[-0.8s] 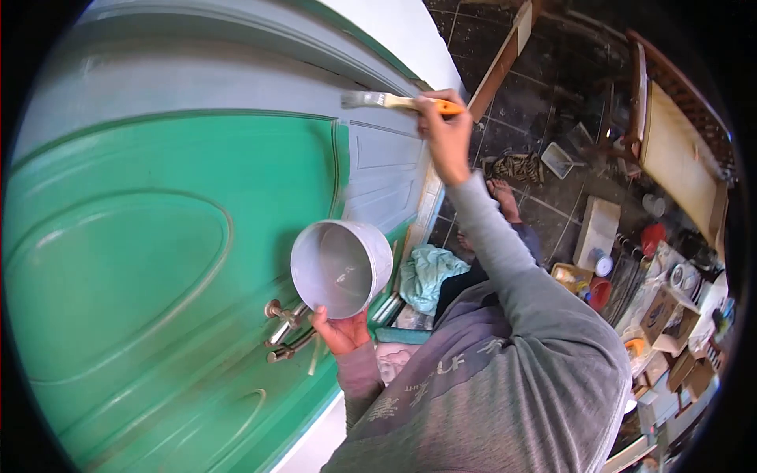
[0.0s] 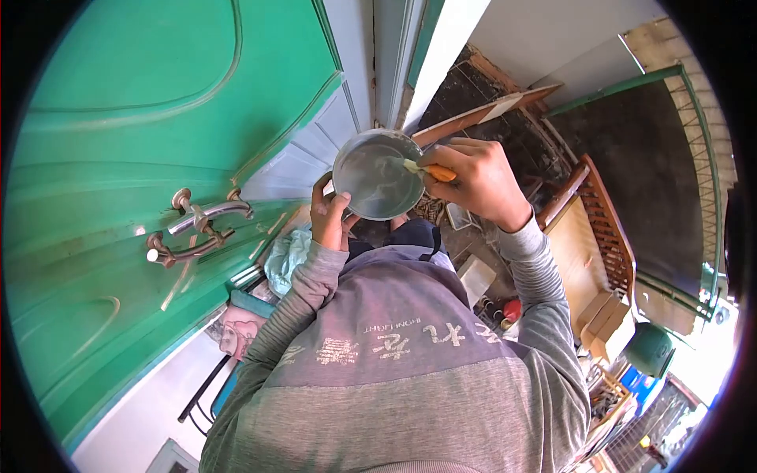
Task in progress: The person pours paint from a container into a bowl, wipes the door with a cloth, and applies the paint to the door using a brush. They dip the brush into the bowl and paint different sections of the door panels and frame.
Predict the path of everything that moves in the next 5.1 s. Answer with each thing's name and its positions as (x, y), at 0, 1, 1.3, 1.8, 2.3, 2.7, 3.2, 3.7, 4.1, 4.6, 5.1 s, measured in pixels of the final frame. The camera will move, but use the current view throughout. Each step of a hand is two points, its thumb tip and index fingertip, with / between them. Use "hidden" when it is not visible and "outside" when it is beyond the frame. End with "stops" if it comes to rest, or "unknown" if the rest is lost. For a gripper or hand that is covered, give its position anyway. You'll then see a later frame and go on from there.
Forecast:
white plastic paint tub: (378, 175) (384, 140) (367, 134) (314, 152) (305, 158) (307, 160) (305, 160) (295, 166) (286, 167) stops
paintbrush with orange handle: (426, 169) (479, 131) (465, 116) (392, 89) (392, 78) (397, 54) (396, 66) (403, 32) (391, 77) (393, 66) (399, 36)
left hand: (344, 196)/(334, 174) (358, 163)/(342, 151) (341, 158)/(327, 146) (286, 167)/(283, 156) (276, 173)/(277, 164) (278, 175)/(277, 164) (276, 174)/(277, 162) (264, 182)/(268, 170) (251, 186)/(258, 172) (248, 191)/(261, 174) (247, 195)/(259, 176)
right hand: (432, 181)/(434, 166) (500, 128)/(498, 132) (483, 120)/(481, 124) (401, 94)/(400, 97) (397, 84)/(397, 86) (405, 64)/(403, 67) (400, 72)/(401, 75) (409, 35)/(409, 39) (397, 75)/(398, 80) (399, 68)/(400, 74) (405, 41)/(404, 47)

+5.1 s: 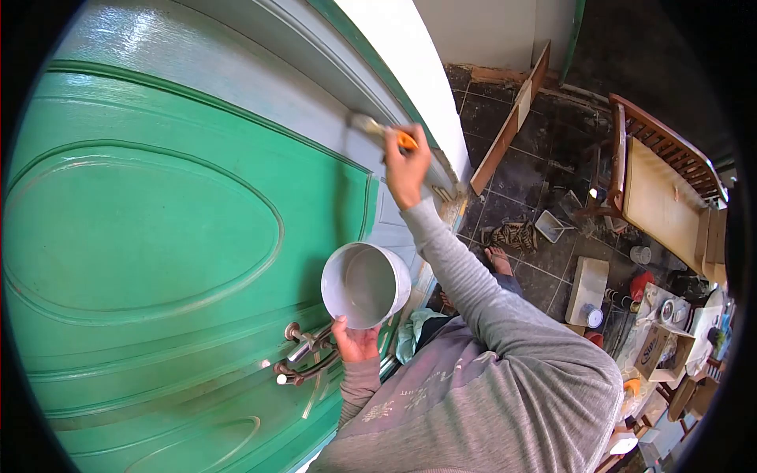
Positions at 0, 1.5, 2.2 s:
white plastic paint tub: (364, 285) (378, 279) (436, 247)
paintbrush with orange handle: (383, 131) (416, 146) (452, 236)
left hand: (340, 316)/(346, 295) (356, 314)/(354, 293) (413, 282)/(402, 263)
right hand: (390, 132)/(394, 137) (438, 141)/(439, 142) (469, 237)/(456, 226)

